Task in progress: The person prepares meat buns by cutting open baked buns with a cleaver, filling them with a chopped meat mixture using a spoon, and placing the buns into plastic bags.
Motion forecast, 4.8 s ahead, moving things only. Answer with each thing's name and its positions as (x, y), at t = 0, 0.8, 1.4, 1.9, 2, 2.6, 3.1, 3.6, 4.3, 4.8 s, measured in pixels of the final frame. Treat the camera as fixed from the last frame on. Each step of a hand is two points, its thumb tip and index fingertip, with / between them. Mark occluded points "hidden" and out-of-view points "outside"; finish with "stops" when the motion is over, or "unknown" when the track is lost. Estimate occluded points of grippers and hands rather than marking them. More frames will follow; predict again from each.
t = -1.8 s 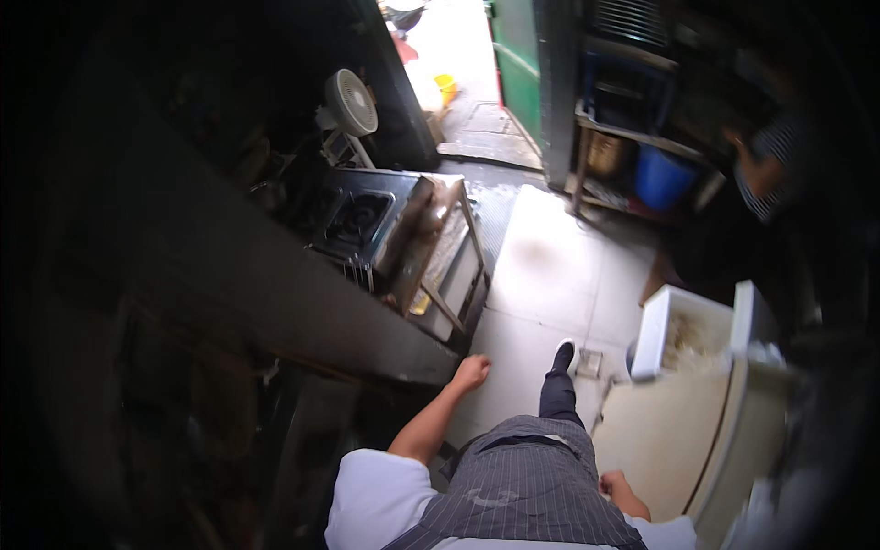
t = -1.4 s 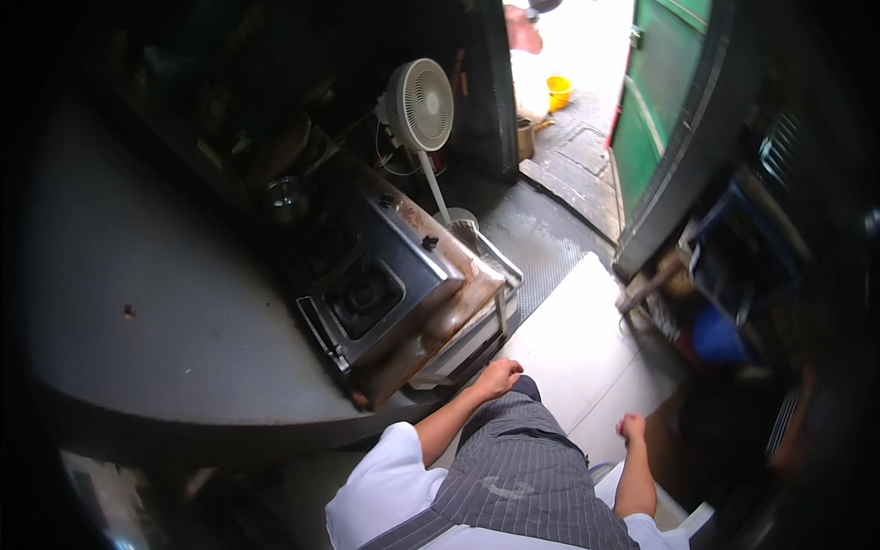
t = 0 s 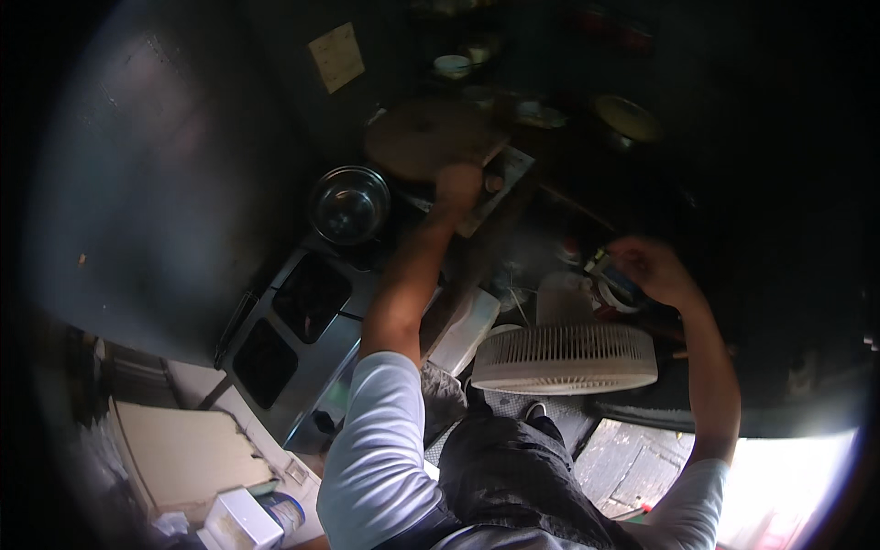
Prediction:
round brown griddle lid: (429, 137) (411, 111) (418, 107) (433, 142) (433, 142) (433, 142) (433, 142) hidden hidden hidden
pale bun with grill stripes: hidden (458, 165) (462, 167) (522, 187) (480, 193) (381, 300) (337, 443) (243, 498) (164, 396) (154, 276)
bun with mottled golden crust: hidden hidden hidden (516, 140) (474, 146) (353, 253) (289, 409) (197, 498) (139, 395) (146, 285)
left hand: (478, 178)/(473, 167) (445, 68)/(434, 67) (458, 85)/(446, 84) (477, 174)/(475, 165) (454, 179)/(461, 171) (357, 311)/(359, 281) (315, 465)/(301, 426) (183, 507)/(191, 501) (136, 384)/(135, 380) (144, 270)/(145, 273)
right hand: (621, 267)/(612, 251) (456, 148)/(461, 149) (468, 152)/(471, 154) (537, 150)/(530, 152) (498, 146)/(491, 152) (499, 185)/(500, 183) (364, 385)/(351, 346) (226, 479)/(229, 482) (160, 368)/(158, 387) (156, 264)/(159, 262)

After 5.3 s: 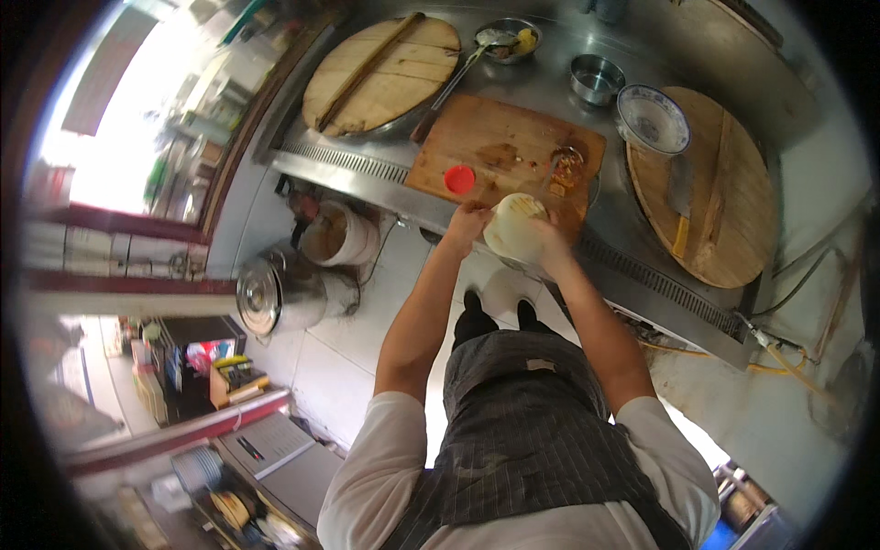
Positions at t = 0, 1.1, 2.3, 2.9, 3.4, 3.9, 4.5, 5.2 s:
pale bun with grill stripes: (514, 234) (577, 177) (577, 177) (577, 177) (553, 176) (550, 176) (556, 175) (558, 167)
bun with mottled golden crust: (521, 206) (502, 210) (503, 205) (430, 144) stops
cleaver with yellow handle: (681, 195) (681, 195) (682, 200) (547, 214) (498, 174) (515, 177) (550, 165) (575, 154)
jar of chopped filling: (565, 169) (563, 124) (559, 93) stops
small metal spoon: (567, 170) (558, 139) (553, 95) stops
red jar cap: (459, 179) (460, 131) (456, 118) stops
left hand: (491, 211)/(493, 210) (448, 135)/(447, 129) (543, 195)/(547, 175) (534, 206)/(539, 193) (474, 193)/(473, 190) (494, 194)/(492, 195) (524, 190)/(519, 193) (557, 204)/(555, 198)
right hand: (531, 222)/(534, 208) (551, 129)/(586, 119) (673, 239)/(692, 236) (542, 243)/(570, 231) (543, 198)/(565, 162) (541, 200)/(566, 160) (540, 196)/(580, 165) (536, 179)/(587, 169)

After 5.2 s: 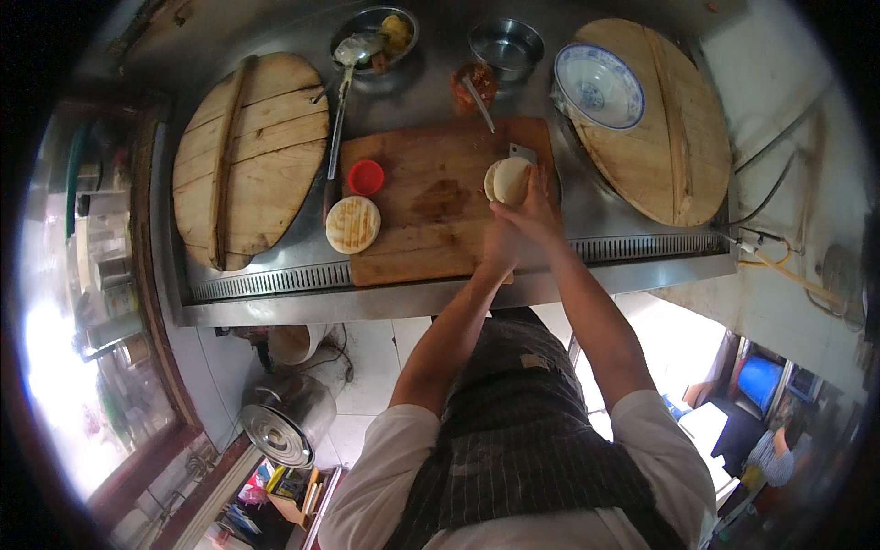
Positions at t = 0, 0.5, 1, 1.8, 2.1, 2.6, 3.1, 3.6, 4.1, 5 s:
bun with mottled golden crust: (353, 224) (353, 224) (353, 224) (353, 224) (353, 224) (409, 222) (421, 217) (424, 214) (430, 211) (424, 199)
cleaver with yellow handle: (520, 155) hidden hidden (470, 191) (286, 250) (352, 225) (378, 222) (405, 185) (408, 187) (427, 174)
left hand: (525, 223)/(517, 212) (532, 225)/(522, 225) (542, 267)/(547, 249) (494, 298)/(473, 251) (354, 297)/(331, 282) (340, 256)/(339, 263) (363, 245)/(364, 250) (388, 213)/(386, 212) (393, 222)/(394, 226) (413, 238)/(408, 236)
right hand: (493, 207)/(537, 165) (522, 199)/(543, 169) (558, 235)/(552, 217) (483, 268)/(494, 242) (325, 289)/(328, 271) (404, 246)/(399, 202) (415, 243)/(425, 191) (416, 240)/(435, 189) (430, 238)/(446, 194) (424, 231)/(447, 189)

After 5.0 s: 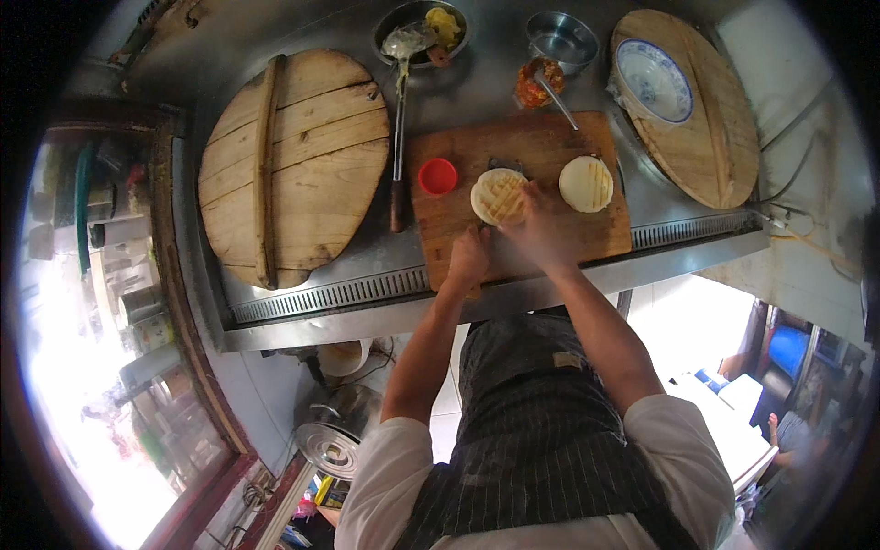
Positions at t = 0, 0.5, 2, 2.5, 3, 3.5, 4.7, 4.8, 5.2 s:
cleaver with yellow handle: (496, 170) hidden (326, 185) stops
jar of chopped filling: (538, 84) (538, 84) (530, 82) (537, 84) (497, 131) (480, 142) (488, 136) stops
small metal spoon: (557, 102) (557, 102) (536, 77) (545, 75) (495, 125) (465, 148) (472, 124) (473, 124) (463, 127)
left hand: (485, 236)/(478, 235) (531, 240)/(525, 218) (547, 95)/(550, 76) (546, 106)/(554, 81) (482, 176)/(501, 146) (462, 147)/(464, 142) (451, 111)/(451, 112) (449, 112)/(449, 113) (434, 115)/(439, 118)
right hand: (501, 229)/(522, 186) (511, 210)/(538, 171) (519, 91)/(551, 73) (523, 91)/(553, 66) (494, 152)/(497, 108) (484, 167)/(470, 120) (482, 157)/(499, 95) (475, 151)/(500, 93) (470, 144)/(492, 98)

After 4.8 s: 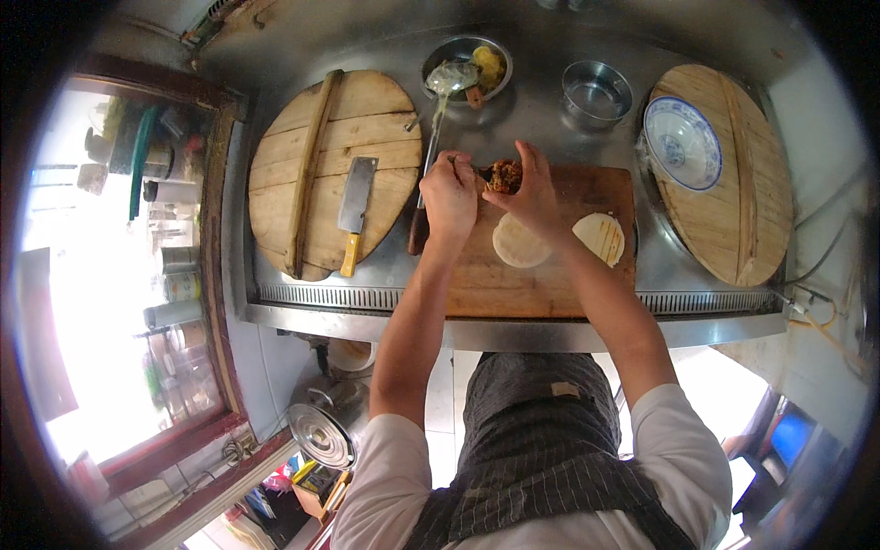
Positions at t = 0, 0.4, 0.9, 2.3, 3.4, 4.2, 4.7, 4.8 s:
small metal spoon: (481, 172) (474, 173) (469, 171) (449, 165) (487, 244) (484, 173) (484, 166) (482, 166)
left hand: (460, 158)/(463, 158) (448, 158)/(455, 161) (440, 160)/(452, 163) (415, 156)/(430, 158) (475, 280)/(477, 269) (469, 168)/(474, 170) (465, 149)/(469, 152) (463, 149)/(468, 154)
right hand: (489, 194)/(520, 142) (485, 187)/(512, 146) (486, 190)/(503, 145) (519, 264)/(533, 221) (521, 261)/(548, 227) (511, 195)/(527, 165) (509, 195)/(522, 168) (509, 196)/(519, 169)

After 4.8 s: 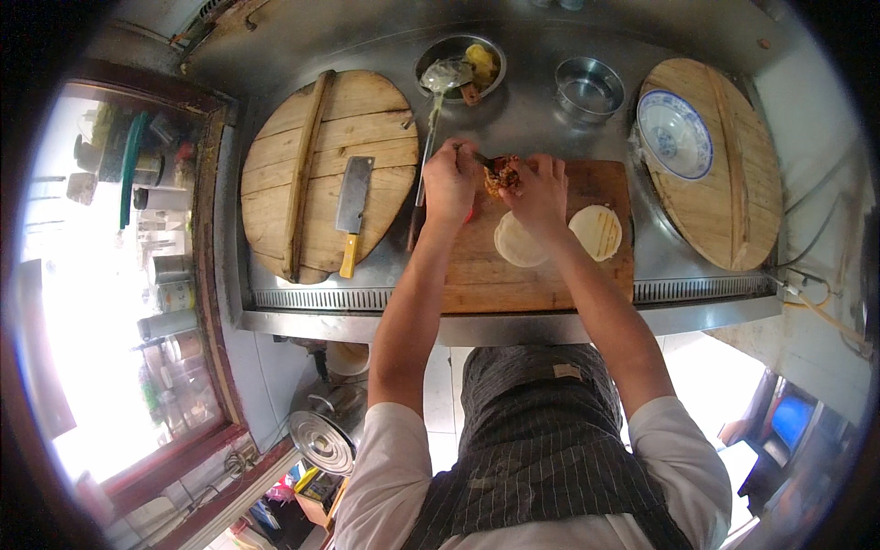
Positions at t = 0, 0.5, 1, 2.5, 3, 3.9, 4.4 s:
small metal spoon: (483, 161) (471, 161) (457, 166) (499, 233) (472, 232) (483, 171) (474, 162)
left hand: (464, 145)/(469, 149) (442, 146)/(450, 150) (427, 156)/(441, 158) (473, 235)/(478, 238) (454, 243)/(459, 239) (464, 159)/(472, 165) (449, 151)/(458, 155)
right hand: (508, 191)/(518, 164) (523, 229)/(541, 190) (510, 255)/(523, 211) (555, 249)/(556, 202) (513, 259)/(532, 214) (508, 193)/(523, 159) (511, 236)/(546, 192)

